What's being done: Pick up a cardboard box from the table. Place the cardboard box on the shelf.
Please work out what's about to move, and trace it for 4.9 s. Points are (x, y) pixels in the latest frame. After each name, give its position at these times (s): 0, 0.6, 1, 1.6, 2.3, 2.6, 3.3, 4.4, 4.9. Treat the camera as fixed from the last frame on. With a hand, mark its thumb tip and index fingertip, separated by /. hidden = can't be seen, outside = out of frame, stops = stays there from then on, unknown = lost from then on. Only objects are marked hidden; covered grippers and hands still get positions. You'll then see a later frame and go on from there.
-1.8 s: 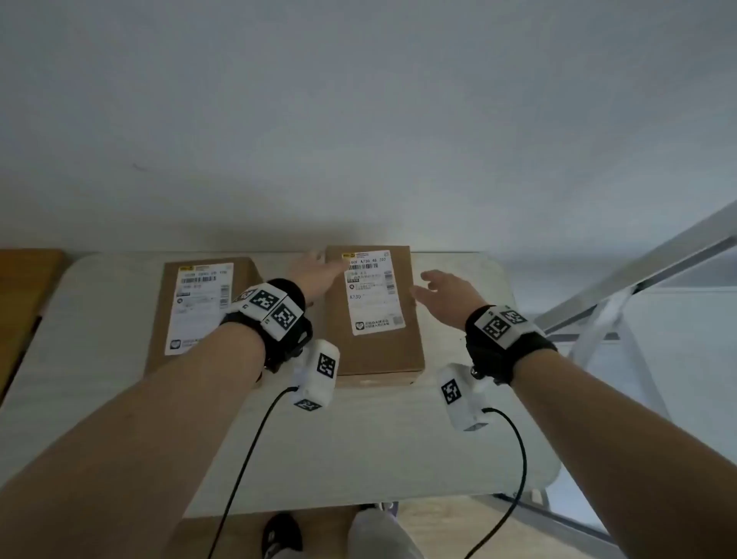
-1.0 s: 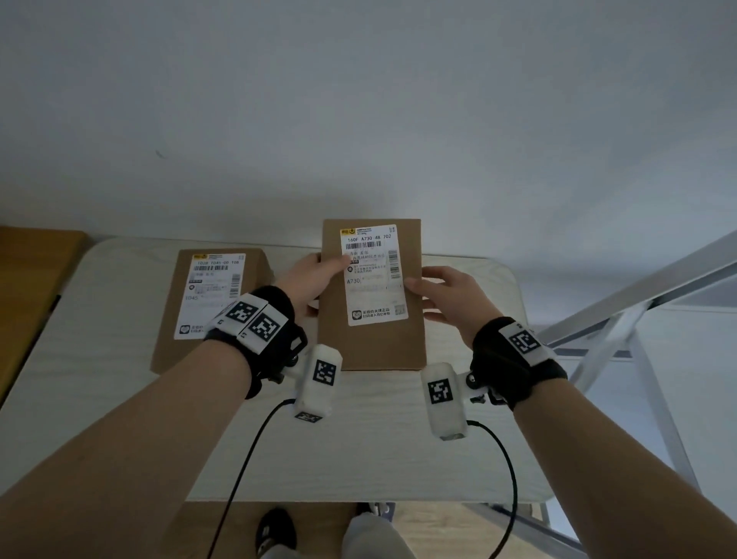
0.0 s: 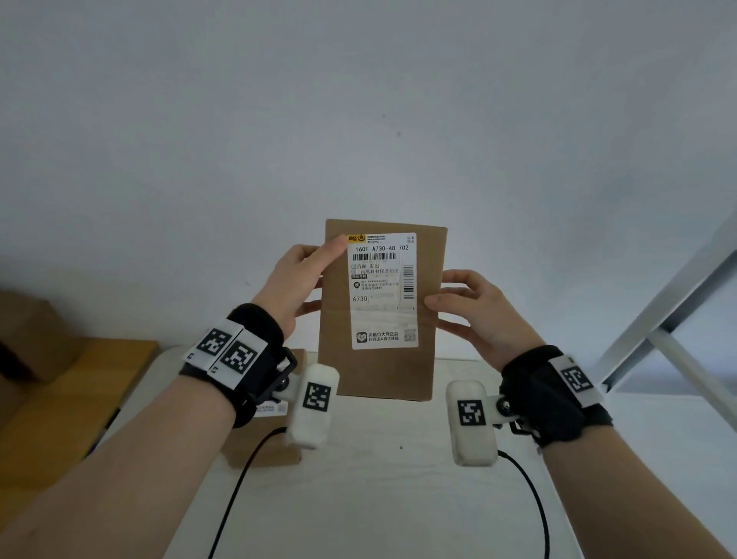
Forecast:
brown cardboard box with shipping label: (381, 309) (377, 307) (371, 305) (368, 300) (591, 471) outside hidden hidden hidden
left hand: (346, 234)/(338, 252) (339, 229)/(331, 248) (329, 230)/(322, 247) (333, 244)/(321, 247) (546, 387)/(520, 363) outside unknown
right hand: (426, 301)/(433, 278) (422, 296)/(431, 274) (415, 295)/(424, 270) (420, 287)/(426, 277) (701, 482)/(702, 471) outside unknown

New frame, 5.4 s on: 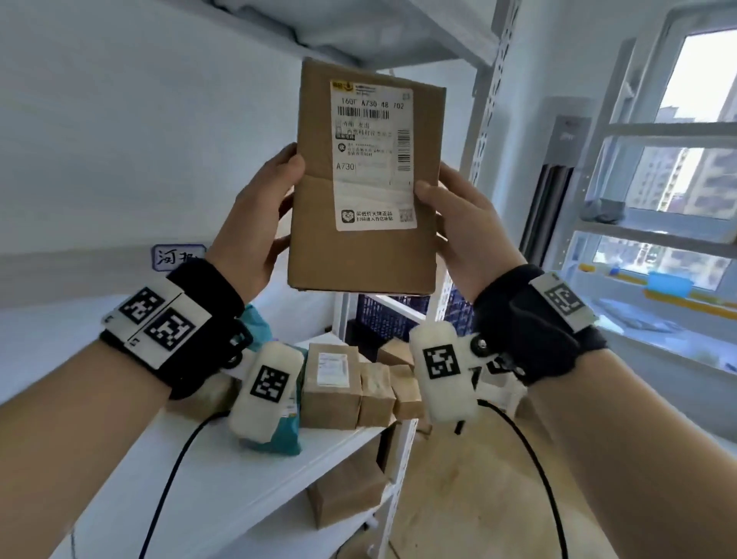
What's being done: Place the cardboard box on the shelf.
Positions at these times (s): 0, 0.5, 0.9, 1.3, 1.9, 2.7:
brown cardboard box with shipping label: (367, 179) (274, 124) (189, 149) (188, 164) (188, 178) (189, 177)
left hand: (301, 155)/(320, 138) (216, 80)/(237, 97) (113, 69)/(161, 107) (128, 83)/(162, 120) (139, 116)/(148, 138) (115, 92)/(113, 100)
right hand: (420, 185)/(415, 157) (313, 112)/(309, 116) (218, 123)/(209, 125) (210, 130)/(203, 136) (205, 138)/(211, 147) (223, 98)/(190, 59)

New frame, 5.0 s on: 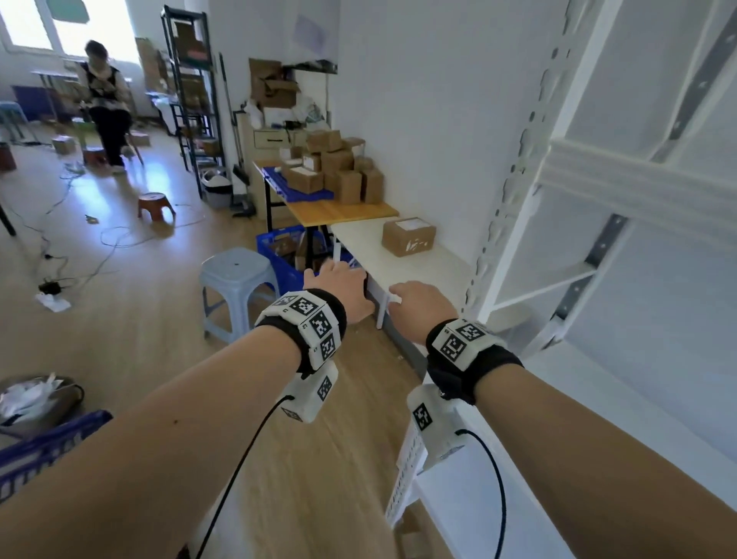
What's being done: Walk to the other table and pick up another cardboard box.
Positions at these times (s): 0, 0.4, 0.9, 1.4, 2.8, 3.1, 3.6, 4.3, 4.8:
brown cardboard box with shipping label: (409, 236) (409, 236) (409, 236) (409, 236) (409, 235) (414, 219) (425, 169) (428, 156) (426, 155)
left hand: (369, 300)/(362, 277) (356, 237)/(350, 227) (343, 198)/(347, 189) (373, 198)/(376, 195) (411, 221)/(410, 229) (415, 204)/(417, 212) (428, 150)/(428, 160) (432, 142)/(432, 149) (431, 140)/(430, 148)
right hand: (395, 301)/(392, 294) (382, 234)/(382, 231) (375, 203)/(367, 209) (405, 205)/(404, 212) (420, 225)/(423, 237) (426, 209)/(432, 218) (442, 163)/(447, 163) (439, 146)/(452, 149) (438, 148)/(450, 148)

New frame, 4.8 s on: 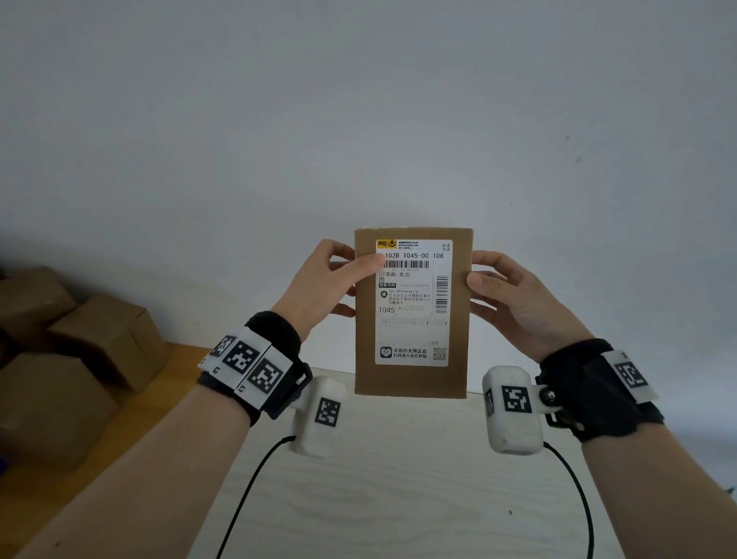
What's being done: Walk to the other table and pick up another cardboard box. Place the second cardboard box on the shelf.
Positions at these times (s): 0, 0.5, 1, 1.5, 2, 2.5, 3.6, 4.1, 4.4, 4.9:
brown cardboard box with shipping label: (412, 312) (412, 310) (432, 349) (583, 445) hidden hidden hidden hidden hidden hidden
left hand: (380, 252)/(361, 258) (379, 254)/(362, 262) (410, 313)/(394, 300) (549, 376)/(521, 358) unknown
right hand: (457, 286)/(461, 260) (463, 279)/(460, 259) (492, 321)/(487, 316) (657, 452)/(652, 407) unknown

